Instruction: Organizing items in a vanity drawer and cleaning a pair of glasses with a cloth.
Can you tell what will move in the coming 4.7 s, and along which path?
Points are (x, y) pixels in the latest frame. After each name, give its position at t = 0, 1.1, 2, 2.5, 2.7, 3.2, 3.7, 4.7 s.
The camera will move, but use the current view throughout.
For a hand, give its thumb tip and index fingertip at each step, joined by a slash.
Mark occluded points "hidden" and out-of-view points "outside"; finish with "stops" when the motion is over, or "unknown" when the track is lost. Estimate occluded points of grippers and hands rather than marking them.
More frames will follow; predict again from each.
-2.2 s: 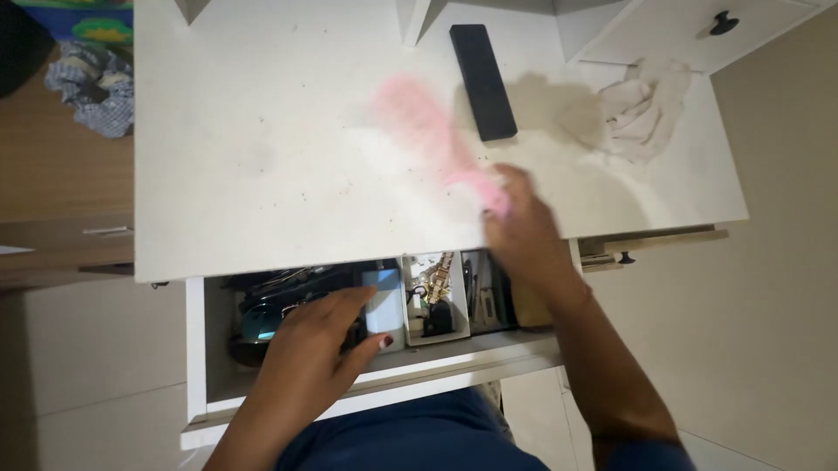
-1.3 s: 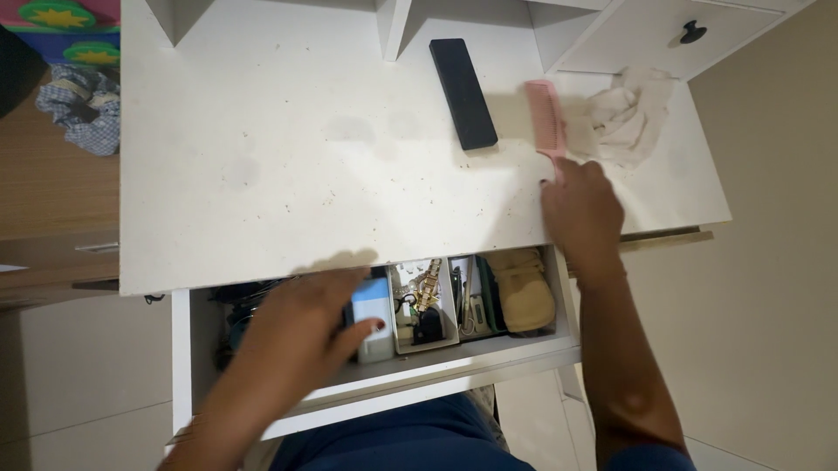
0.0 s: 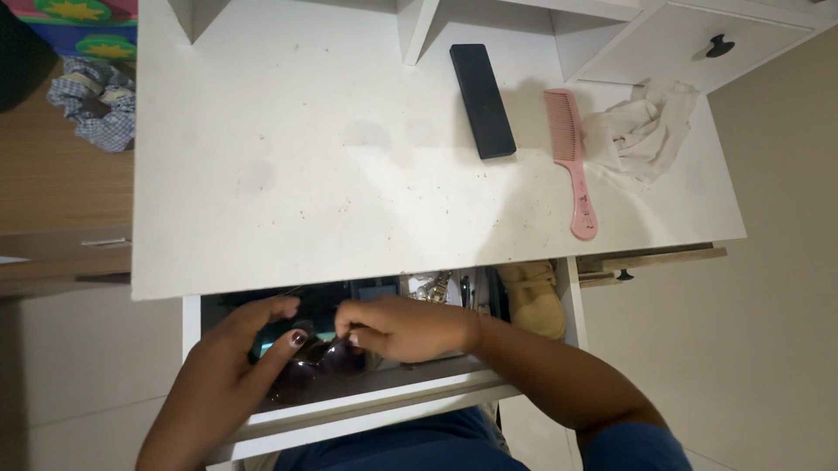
oversized brown oval sunglasses: (318, 364) (406, 229) (390, 203) (395, 207) (394, 205) (380, 147) stops
round blue mirrored sunglasses: (291, 338) (291, 338) (291, 338) (291, 338) (291, 338) (291, 338) (296, 355) (439, 248)
left hand: (296, 337)/(288, 307) (357, 240)/(361, 203) (322, 221)/(302, 177) (333, 220)/(317, 183) (318, 214)/(310, 183) (314, 222)/(302, 180) (329, 230)/(312, 188) (328, 228)/(324, 187)
right hand: (351, 341)/(346, 340) (463, 209)/(448, 212) (436, 204)/(424, 186) (445, 215)/(430, 172) (431, 250)/(413, 243) (336, 359)/(315, 320) (331, 357)/(319, 325) (453, 265)/(433, 243)

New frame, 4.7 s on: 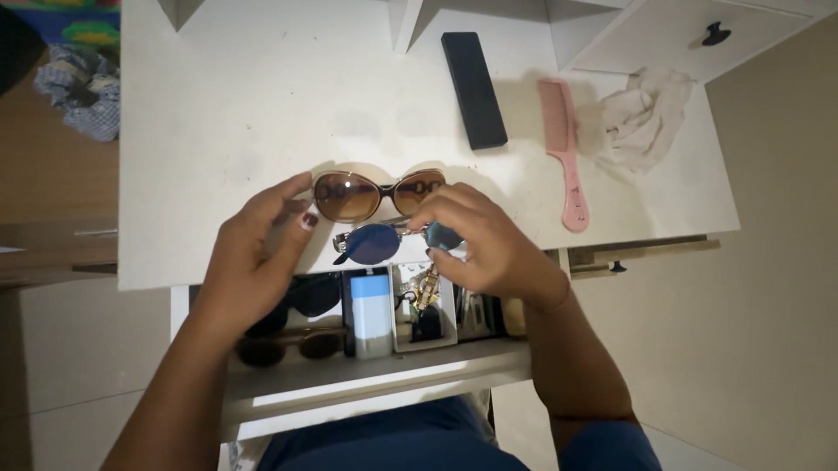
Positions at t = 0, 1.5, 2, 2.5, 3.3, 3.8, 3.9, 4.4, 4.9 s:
round blue mirrored sunglasses: (409, 238) (374, 179) (364, 168) stops
tan-framed round sunglasses: (291, 347) (291, 347) (291, 347) (291, 347) (293, 348) (361, 289) (368, 251) (370, 207) (368, 205)
left hand: (310, 219)/(308, 177) (338, 240)/(321, 184) (320, 232)/(297, 166) (328, 243)/(317, 196) (337, 254)/(330, 207) (321, 247)/(319, 201) (315, 241)/(313, 197) (321, 235)/(302, 187) (333, 247)/(302, 180)
right hand: (437, 257)/(417, 235) (419, 190)/(421, 156) (378, 241)/(376, 211) (328, 349)/(303, 313) (323, 351)/(300, 326) (405, 278)/(388, 267) (413, 248)/(396, 242) (418, 211)/(406, 192) (414, 204)/(421, 183)

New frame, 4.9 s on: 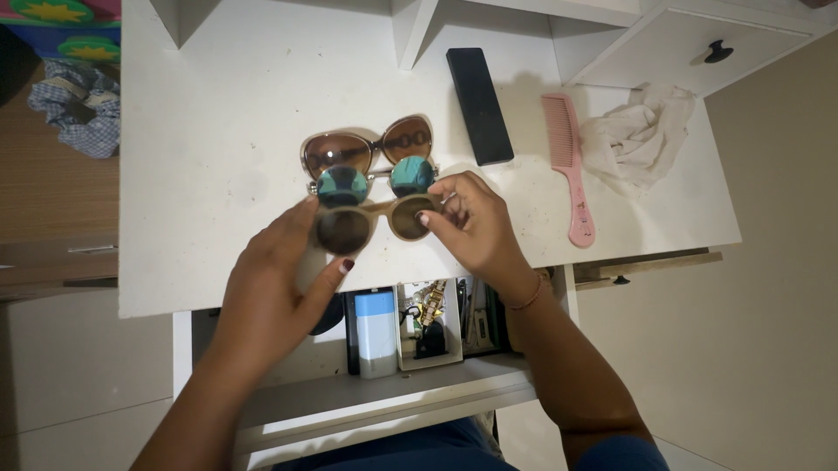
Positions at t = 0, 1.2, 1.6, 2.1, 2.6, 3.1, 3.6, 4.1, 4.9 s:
tan-framed round sunglasses: (378, 221) (363, 197) stops
black rectangular sunglasses: hidden hidden hidden hidden hidden (312, 331) (400, 238) (392, 244) (381, 231)
left hand: (344, 264)/(314, 196) (330, 267)/(330, 238) (337, 269)/(334, 234) (340, 271)/(334, 236) (336, 269)/(332, 232) (323, 267)/(322, 230) (319, 256)/(315, 201) (342, 274)/(327, 223) (330, 262)/(312, 213)
right hand: (423, 219)/(430, 199) (326, 368)/(302, 339) (334, 337)/(312, 315) (337, 329)/(317, 313) (330, 328)/(310, 309) (345, 343)/(345, 328) (425, 240)/(419, 242) (421, 240)/(421, 228) (421, 242)/(427, 215)

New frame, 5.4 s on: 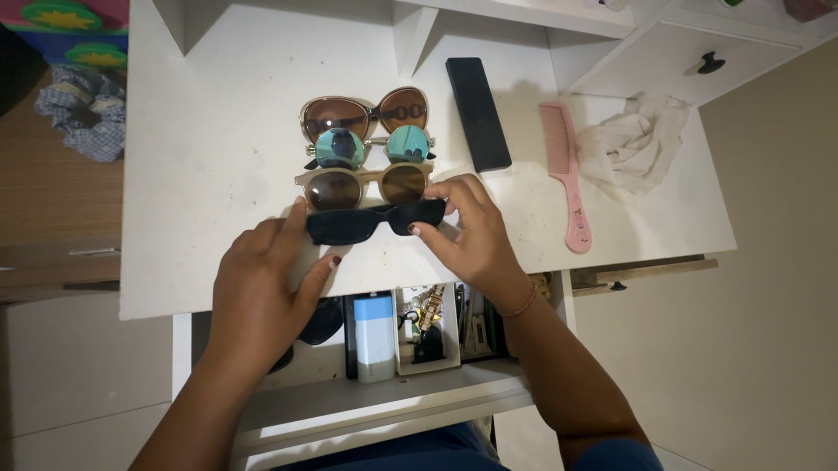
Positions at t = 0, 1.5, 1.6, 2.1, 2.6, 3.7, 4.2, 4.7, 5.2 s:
large dark flat-top sunglasses: (301, 331) (301, 331) (301, 331) (295, 337) (296, 348) (362, 358) (392, 325) (374, 259) (372, 254)
left hand: (327, 260)/(301, 202) (306, 246)/(284, 194) (306, 244)/(284, 194) (310, 247)/(289, 194) (314, 251)/(294, 194) (316, 253)/(301, 199) (302, 248)/(299, 202) (326, 256)/(301, 198) (333, 266)/(302, 197)
right hand: (415, 230)/(429, 194) (343, 335)/(333, 326) (334, 343)/(321, 332) (340, 332)/(310, 306) (331, 335)/(320, 325) (384, 352)/(388, 339) (426, 298)/(431, 294) (417, 251)/(418, 242) (414, 248)/(420, 232)

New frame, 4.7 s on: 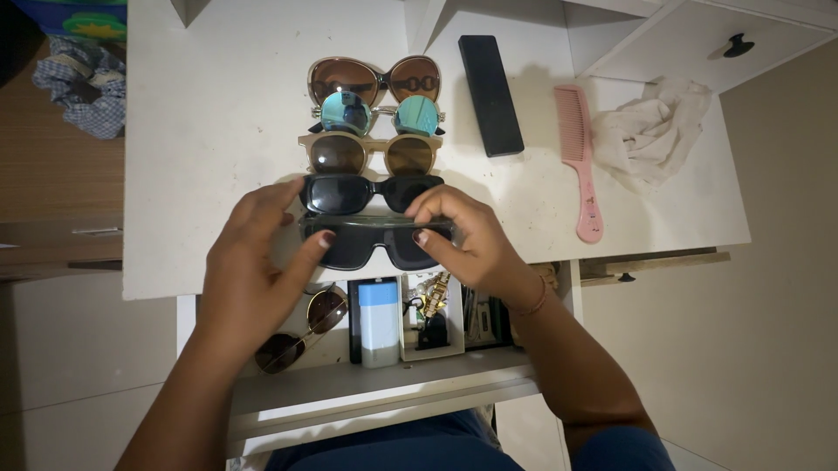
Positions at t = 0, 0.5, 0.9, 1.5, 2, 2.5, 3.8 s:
oversized brown oval sunglasses: (380, 81) (380, 81) (380, 81) (380, 81) (353, 68) (332, 50) (309, 44)
round blue mirrored sunglasses: (381, 114) (381, 114) (381, 114) (381, 114) (356, 103) (338, 83) (324, 59)
tan-framed round sunglasses: (373, 153) (373, 153) (373, 153) (373, 153) (353, 145) (335, 124) (323, 88)
black rectangular sunglasses: (375, 192) (375, 192) (375, 192) (375, 192) (355, 181) (337, 159) (327, 120)
large dark flat-top sunglasses: (378, 243) (376, 238) (378, 221) (375, 227) (351, 217) (334, 196) (336, 155)
left hand: (329, 239)/(304, 178) (336, 249)/(305, 177) (336, 251)/(308, 180) (336, 255)/(329, 192) (317, 247)/(304, 190) (304, 235)/(287, 180) (293, 228)/(283, 174)
right hand: (422, 236)/(424, 227) (420, 233)/(427, 217) (418, 219)/(427, 200) (400, 234)/(431, 95) (374, 222)/(382, 85) (359, 193)/(374, 63) (357, 207)/(356, 121)

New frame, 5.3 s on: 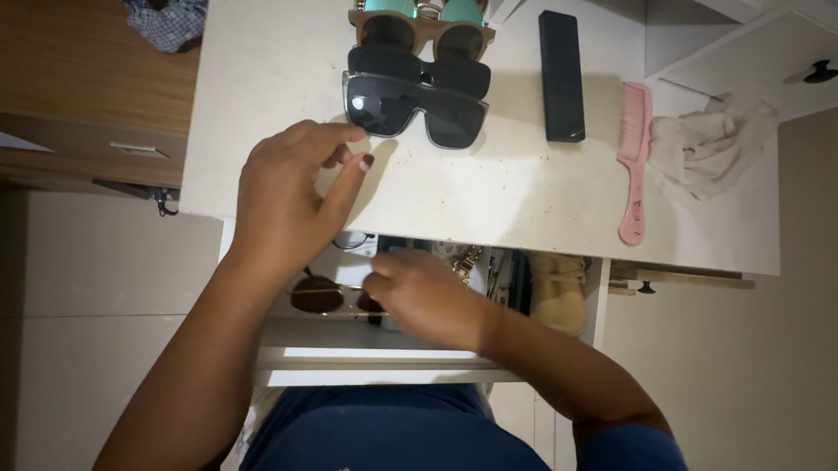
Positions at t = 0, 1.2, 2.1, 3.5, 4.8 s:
gold-rimmed aviator sunglasses: (348, 300) (421, 164) (411, 144) stops
black-framed clear eyeglasses: (346, 241) (346, 241) (346, 241) (333, 249) (417, 184)
left hand: (362, 161)/(358, 134) (362, 164)/(350, 122) (365, 178)/(346, 112) (363, 161)/(334, 98) (380, 182)/(355, 116)
right hand: (388, 295)/(382, 291) (473, 180)/(466, 159) (448, 178)/(461, 144) (369, 254)/(362, 239) (462, 203)/(464, 184)

